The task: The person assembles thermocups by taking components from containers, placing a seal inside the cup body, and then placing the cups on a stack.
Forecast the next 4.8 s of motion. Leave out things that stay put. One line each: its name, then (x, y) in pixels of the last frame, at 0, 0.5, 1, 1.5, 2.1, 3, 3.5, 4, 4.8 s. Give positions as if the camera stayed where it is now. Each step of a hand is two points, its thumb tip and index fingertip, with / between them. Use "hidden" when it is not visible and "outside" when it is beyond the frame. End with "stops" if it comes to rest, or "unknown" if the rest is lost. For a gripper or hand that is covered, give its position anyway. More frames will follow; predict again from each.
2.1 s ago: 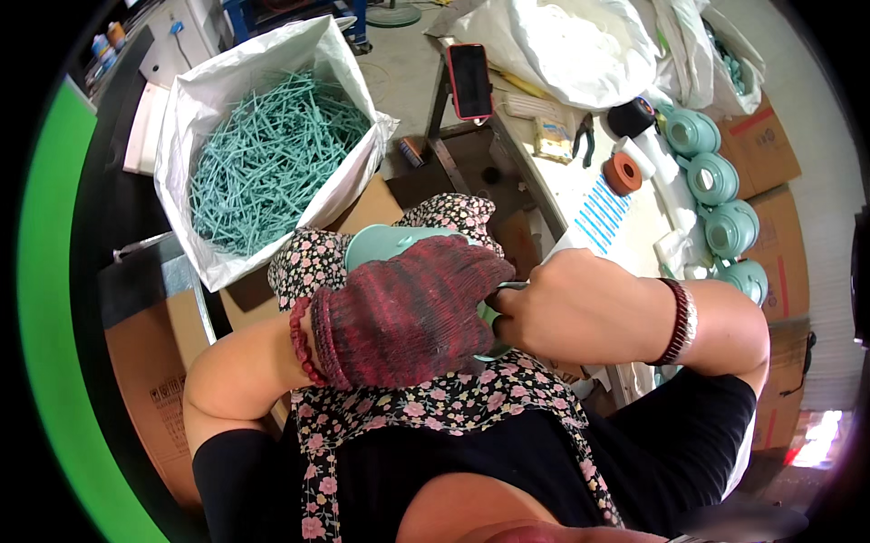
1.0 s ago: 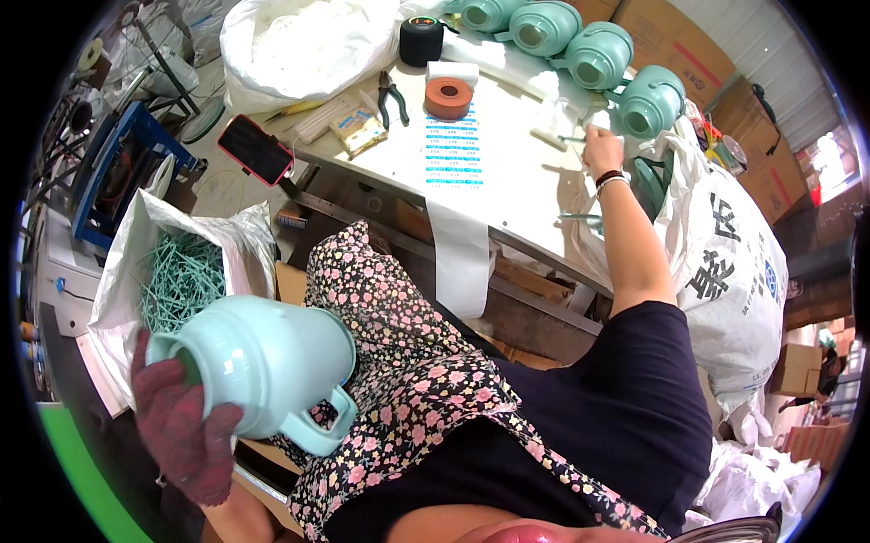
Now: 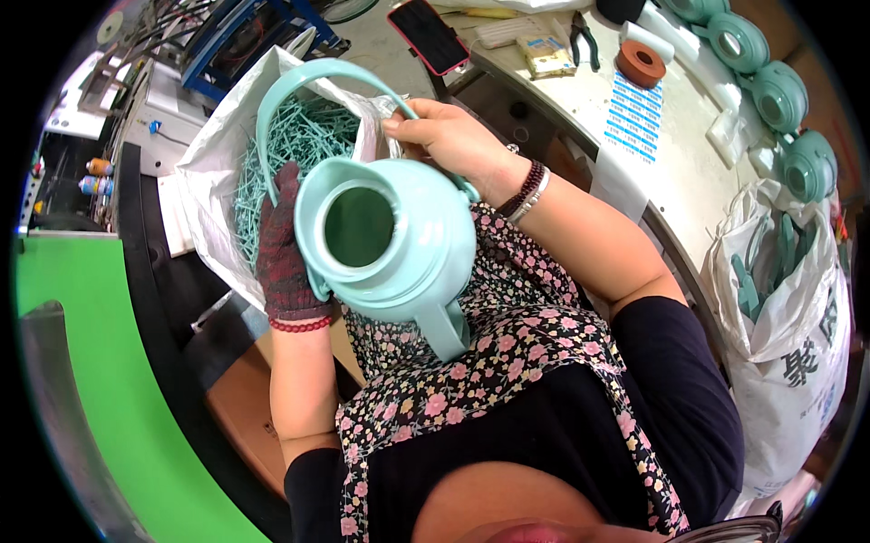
mint green thermos body: (390, 242) (409, 238) (372, 243) (528, 148) hidden (830, 207) (830, 201) stops
mint green arched handle: (326, 68) (297, 97) (279, 85) (566, 154) hidden hidden hidden hidden hidden
left hand: (290, 181)/(303, 166) (321, 164)/(334, 150) (287, 170)/(330, 137) (303, 210)/(344, 182) (270, 212)/(270, 194) (269, 211)/(258, 192) (237, 243)/(244, 230) (231, 259)/(242, 246) (234, 266)/(235, 253)
right hand: (385, 123)/(387, 133) (436, 112)/(426, 128) (417, 240)/(422, 86) (583, 58)/(587, 17) unknown

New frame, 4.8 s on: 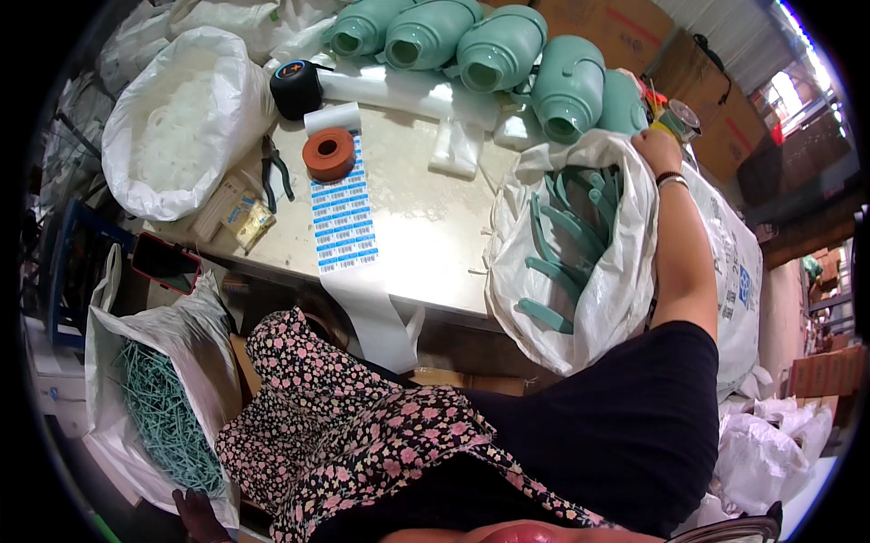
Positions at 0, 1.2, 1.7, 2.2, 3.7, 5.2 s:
mint green thermos body: hidden hidden hidden hidden outside (270, 458)
left hand: (183, 498)/(176, 486) (234, 471)/(231, 468) (246, 446)/(239, 441) (244, 437)/(243, 439) (301, 538)/(299, 535) outside
right hand: (633, 134)/(640, 140) (278, 370)/(265, 352) (279, 355)/(270, 345) unknown

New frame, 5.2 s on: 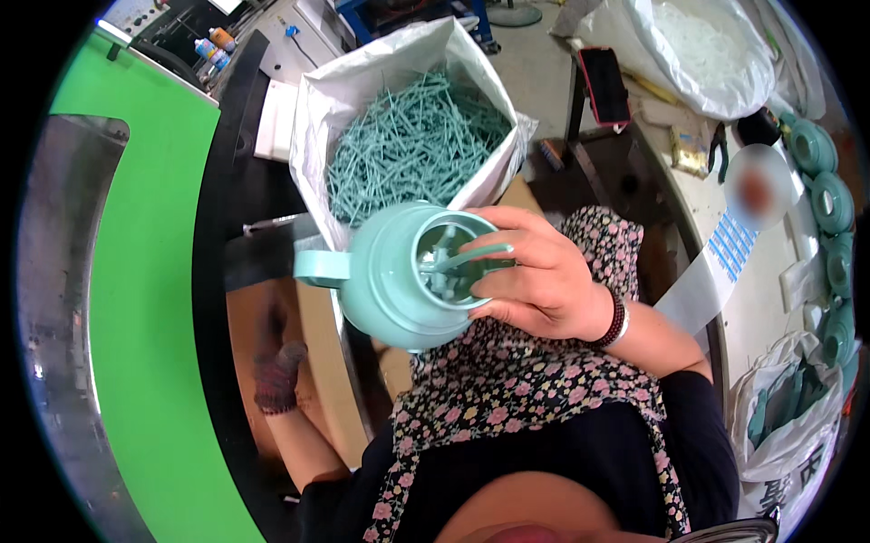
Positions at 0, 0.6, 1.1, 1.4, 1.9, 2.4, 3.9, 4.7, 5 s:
mint green thermos body: (405, 276) (374, 301) (432, 236) (443, 247) (331, 154) (262, 69) (466, 179) (570, 280) (596, 274)
mint green plastic sprue: (465, 257) (467, 306) (554, 242) (569, 268) hidden hidden hidden hidden hidden
translucent white seal ring: hidden hidden hidden hidden hidden hidden hidden (604, 239) (610, 275)
left hand: (318, 337)/(292, 292) (347, 248)/(354, 235) (396, 244)/(393, 199) (435, 279)/(434, 226) (324, 178)/(309, 163) (267, 114)/(264, 98) (433, 218)/(398, 168) (572, 332)/(592, 223) (578, 321)/(567, 259)
right hand: (480, 303)/(483, 280) (482, 375)/(502, 339) (603, 202)/(597, 179) (569, 228)/(570, 210) (658, 215)/(659, 205) (704, 258)/(709, 252) (701, 77)/(700, 68) (657, 263)/(645, 242) (644, 321)/(646, 298)

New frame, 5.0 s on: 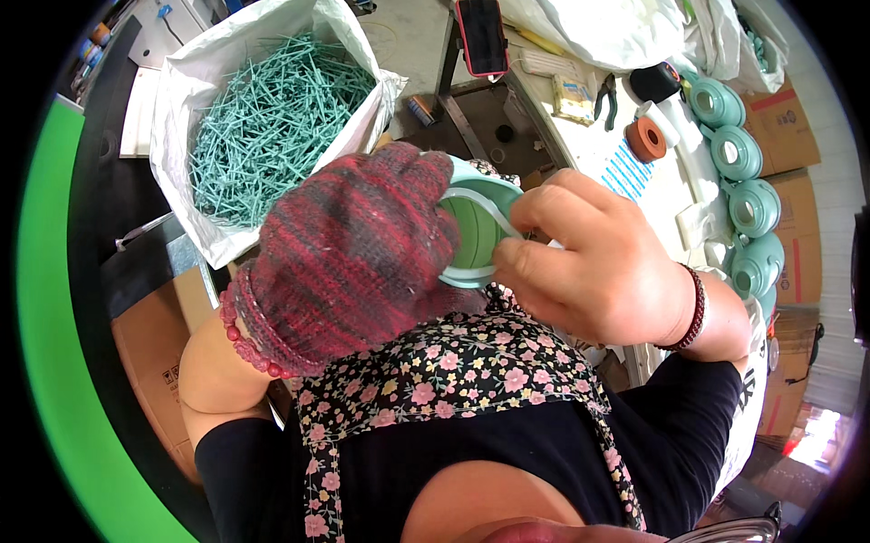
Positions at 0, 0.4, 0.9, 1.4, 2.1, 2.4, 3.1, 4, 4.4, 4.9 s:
mint green thermos body: (469, 228) (423, 229) (415, 253) (430, 195) (481, 219) (545, 223) (399, 207) (443, 201) (419, 190) (676, 193)
mint green arched handle: hidden hidden hidden hidden (721, 269) (641, 61) (445, 28) (407, 39) (429, 10) (633, 244)
left hand: (450, 287)/(426, 222) (463, 310)/(486, 234) (438, 341)/(466, 296) (351, 154)/(344, 138) (386, 175)/(399, 121) (556, 71)/(650, 25) (319, 124)/(345, 109) (388, 150)/(383, 120) (315, 92)/(349, 71) (340, 204)/(346, 183)
right hand: (525, 279)/(524, 256) (529, 311)/(529, 298) (480, 322)/(481, 298) (680, 292)/(679, 296) (721, 225)/(719, 226) (601, 106)/(615, 90) (466, 101)/(467, 110) (477, 125)/(475, 124) (527, 95)/(513, 81) (651, 227)/(695, 111)

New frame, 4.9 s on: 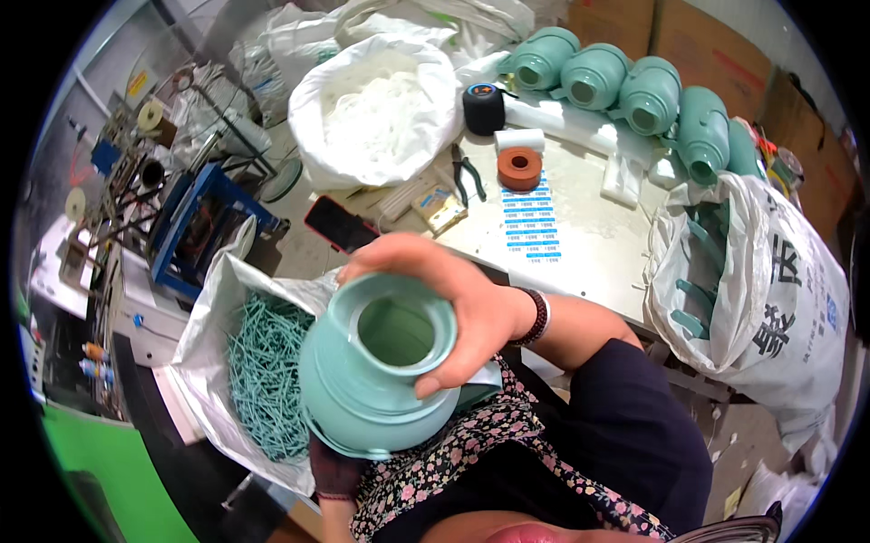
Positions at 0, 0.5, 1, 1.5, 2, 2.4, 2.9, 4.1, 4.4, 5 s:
mint green thermos body: (378, 364) (389, 242) outside (499, 16) (496, 26) stops
mint green arched handle: (340, 445) (406, 289) hidden hidden hidden hidden hidden hidden hidden hidden
left hand: (333, 426)/(332, 407) (249, 388)/(243, 345) (326, 401)/(324, 394) (332, 434)/(327, 437) (320, 437)/(318, 438) (322, 457)/(323, 458) (306, 471)/(301, 474) (426, 483)/(427, 472) (419, 489)/(410, 482) outside
right hand: (413, 378)/(361, 263) (485, 139)/(475, 148) (581, 24)/(590, 29) (463, 30)/(514, 46) (519, 36)/(533, 50) (475, 180)/(475, 172) (404, 352)/(405, 343) (430, 454)/(433, 453) (439, 453)/(439, 450) (442, 451)/(442, 445)

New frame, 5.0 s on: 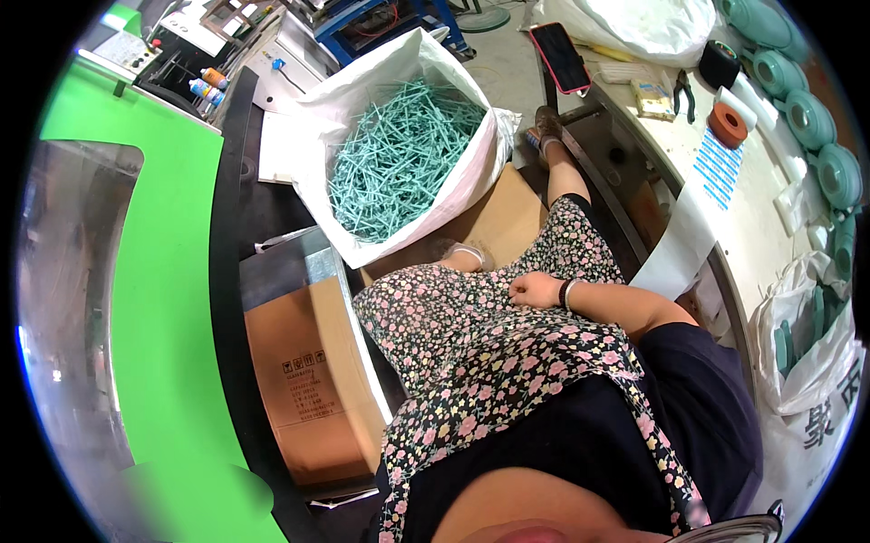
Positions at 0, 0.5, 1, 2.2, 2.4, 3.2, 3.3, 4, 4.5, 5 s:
left hand: (407, 443)/(395, 435) (436, 429)/(427, 422) (459, 313)/(450, 298) (467, 323)/(467, 320) (472, 320)/(469, 317) (355, 301)/(347, 298) (336, 313)/(333, 312) (303, 288)/(293, 287) (292, 311)/(275, 295) (286, 357)/(266, 340)
right hand: (513, 302)/(515, 299) (523, 288)/(525, 287) (534, 287)/(533, 284) (529, 290)/(532, 287) (530, 295)/(534, 289) (529, 302)/(528, 297) (530, 291)/(525, 283) (599, 284)/(597, 265) (610, 295)/(609, 275) (609, 291)/(608, 272)

